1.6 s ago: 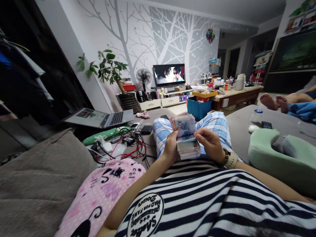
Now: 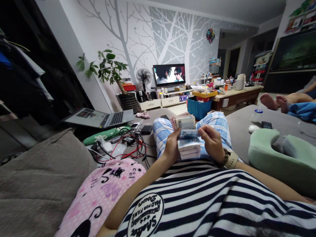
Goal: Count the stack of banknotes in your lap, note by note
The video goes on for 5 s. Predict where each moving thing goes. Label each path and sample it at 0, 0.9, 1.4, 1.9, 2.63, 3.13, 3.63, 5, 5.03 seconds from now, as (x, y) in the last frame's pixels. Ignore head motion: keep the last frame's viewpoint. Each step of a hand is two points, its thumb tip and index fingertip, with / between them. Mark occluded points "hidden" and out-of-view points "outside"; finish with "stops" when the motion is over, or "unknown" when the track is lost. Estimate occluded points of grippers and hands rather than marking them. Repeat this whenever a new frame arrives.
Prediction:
right hand: (199, 129)/(200, 137) (199, 130)/(199, 136) (199, 131)/(198, 137) (199, 131)/(198, 139) (197, 129)/(201, 130) (198, 127)/(202, 134) (198, 131)/(199, 137) stops

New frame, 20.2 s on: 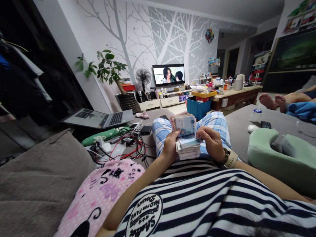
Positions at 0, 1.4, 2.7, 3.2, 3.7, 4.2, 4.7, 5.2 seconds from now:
right hand: (201, 130)/(198, 139) (199, 128)/(199, 135) (199, 127)/(201, 136) (198, 130)/(199, 136) (198, 131)/(199, 136) (200, 130)/(198, 138) (198, 127)/(201, 133) (200, 126)/(202, 135)

